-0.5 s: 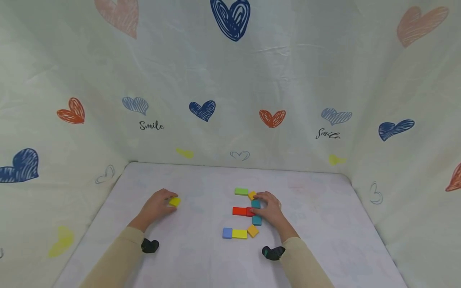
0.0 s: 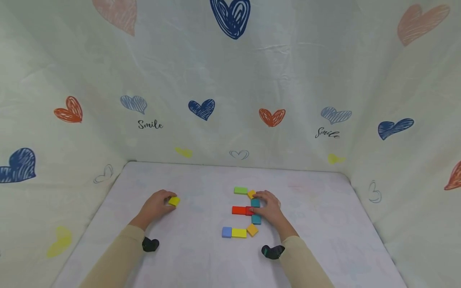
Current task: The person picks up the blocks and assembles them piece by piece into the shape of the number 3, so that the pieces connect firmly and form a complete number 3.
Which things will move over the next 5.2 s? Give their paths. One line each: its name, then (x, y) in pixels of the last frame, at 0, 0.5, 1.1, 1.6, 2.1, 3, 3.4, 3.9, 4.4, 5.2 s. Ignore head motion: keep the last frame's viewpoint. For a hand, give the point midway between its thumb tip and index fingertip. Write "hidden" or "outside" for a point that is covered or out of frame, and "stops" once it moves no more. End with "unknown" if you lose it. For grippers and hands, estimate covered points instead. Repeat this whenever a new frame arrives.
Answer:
small yellow cube block: (174, 201) (175, 202) (185, 200) (198, 197) (211, 195) (226, 190) (229, 189) stops
left hand: (170, 205) (171, 206) (181, 203) (195, 200) (209, 199) (223, 194) stops

